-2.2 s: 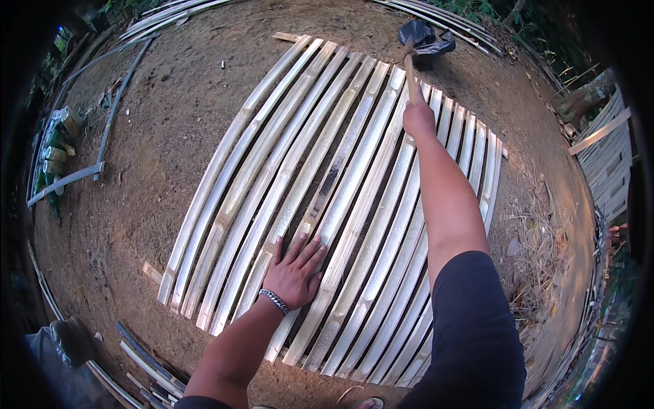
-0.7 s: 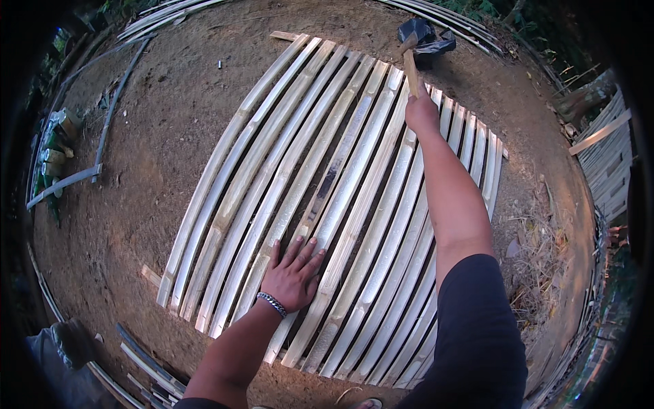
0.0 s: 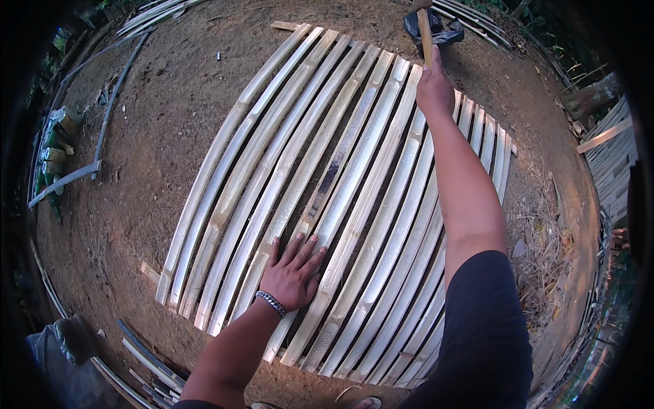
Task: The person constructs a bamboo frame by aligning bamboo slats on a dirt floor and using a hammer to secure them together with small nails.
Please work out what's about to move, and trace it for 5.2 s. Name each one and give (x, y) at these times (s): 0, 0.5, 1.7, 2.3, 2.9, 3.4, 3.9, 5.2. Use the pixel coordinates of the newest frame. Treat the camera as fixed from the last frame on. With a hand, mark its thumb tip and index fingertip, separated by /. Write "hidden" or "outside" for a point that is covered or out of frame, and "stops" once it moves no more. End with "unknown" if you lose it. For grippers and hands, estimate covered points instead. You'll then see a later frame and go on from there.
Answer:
hatchet with wooden handle: (425, 33) (432, 43) (449, 171) (471, 304) (433, 310) (446, 302) (453, 304) (455, 296)
left hand: (316, 276)/(323, 249) (319, 275)/(327, 249) (317, 271)/(323, 244) (209, 299)/(195, 288) (215, 349)/(220, 349) (240, 325)/(234, 321) (252, 321)/(254, 323) (233, 307)/(233, 306)
right hand: (426, 73)/(436, 53) (428, 84)/(440, 65) (446, 209)/(462, 185) (455, 339)/(466, 325) (417, 332)/(419, 333) (434, 333)/(439, 327) (438, 334)/(442, 325) (435, 319)/(437, 307)

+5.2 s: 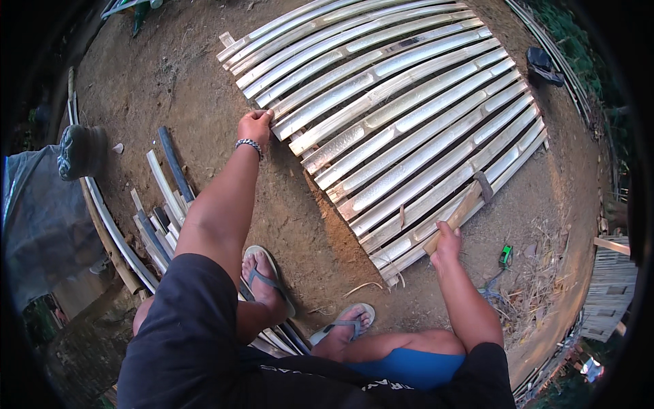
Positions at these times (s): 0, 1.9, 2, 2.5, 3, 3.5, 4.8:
left hand: (272, 110)/(271, 114) (281, 112)/(268, 98) (282, 113)/(269, 99) (290, 126)/(270, 108) (303, 161)/(292, 156) (337, 221)/(327, 203) (288, 87)/(273, 69)

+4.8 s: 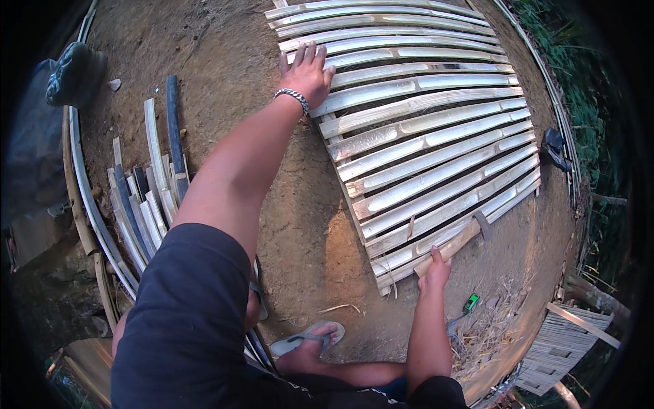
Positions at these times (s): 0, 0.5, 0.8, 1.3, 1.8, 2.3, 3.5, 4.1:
hatchet with wooden handle: (461, 240) (382, 171) (370, 165) (373, 165) (367, 160) (377, 139) (371, 151) (386, 158)
left hand: (331, 70)/(321, 48) (329, 83)/(317, 63) (327, 84)/(318, 63) (327, 85)/(318, 63) (325, 85)/(316, 63) (323, 85)/(317, 63) (323, 91)/(318, 64) (319, 90)/(317, 64)
right hand: (436, 248)/(444, 244) (390, 212)/(398, 193) (382, 204)/(388, 187) (387, 206)/(393, 190) (382, 203)/(389, 181) (387, 182)/(394, 159) (392, 189)/(394, 156) (397, 197)/(405, 175)

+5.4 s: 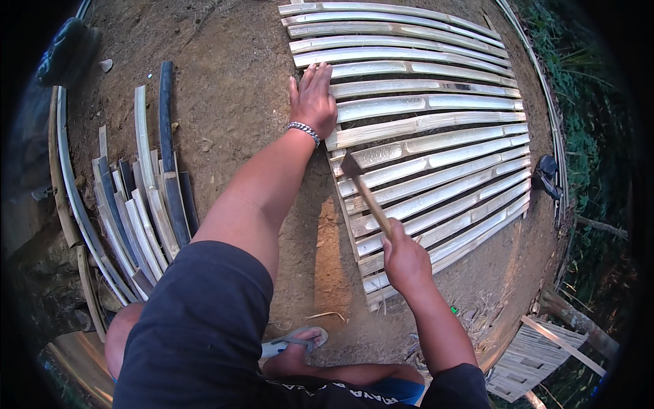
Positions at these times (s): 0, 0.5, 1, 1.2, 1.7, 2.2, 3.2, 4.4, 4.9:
hatchet with wooden handle: (368, 198) (386, 188) (381, 210) (391, 221) (403, 173) (402, 134) (399, 131) (410, 145) (447, 169)
left hand: (325, 95)/(325, 66) (321, 93)/(322, 65) (320, 93)/(321, 65) (322, 92)/(323, 65) (324, 90)/(323, 67) (325, 197)/(329, 179) stops
right hand: (386, 236)/(394, 216) (388, 236)/(399, 219) (384, 253)/(394, 239) (383, 257)/(395, 241) (389, 214)/(404, 201) (385, 164)/(403, 160) (384, 167)/(403, 157) (392, 165)/(401, 158) (432, 195)/(445, 189)

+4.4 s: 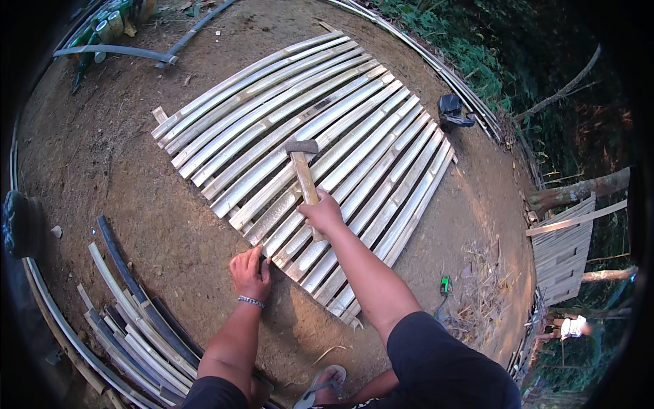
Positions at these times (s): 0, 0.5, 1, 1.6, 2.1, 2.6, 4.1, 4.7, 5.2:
hatchet with wooden handle: (306, 182) (348, 179) (365, 161) (373, 166) (313, 239) (306, 261) (291, 279) stops
right hand: (299, 208)/(307, 197) (348, 209)/(357, 196) (375, 194)/(378, 177) (386, 190)/(385, 174) (328, 264)/(331, 244) (323, 286)/(324, 267) (288, 306)/(291, 307) (284, 304)/(289, 302) (283, 305)/(289, 304)

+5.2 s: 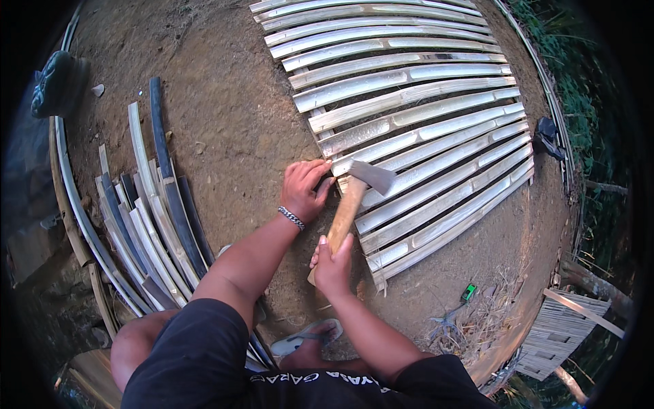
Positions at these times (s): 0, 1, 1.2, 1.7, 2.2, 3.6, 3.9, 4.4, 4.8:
hatchet with wooden handle: (347, 211) (351, 212) (344, 207) (351, 214) (361, 212) (374, 215) (374, 208) (380, 212) (385, 207)
right hand: (323, 236)/(330, 237) (323, 239)/(333, 236) (321, 238)/(330, 237) (329, 241)/(342, 234) (339, 241)/(351, 229) (373, 254)/(384, 231) (384, 251)/(394, 222) (392, 253)/(399, 226) (396, 251)/(403, 225)

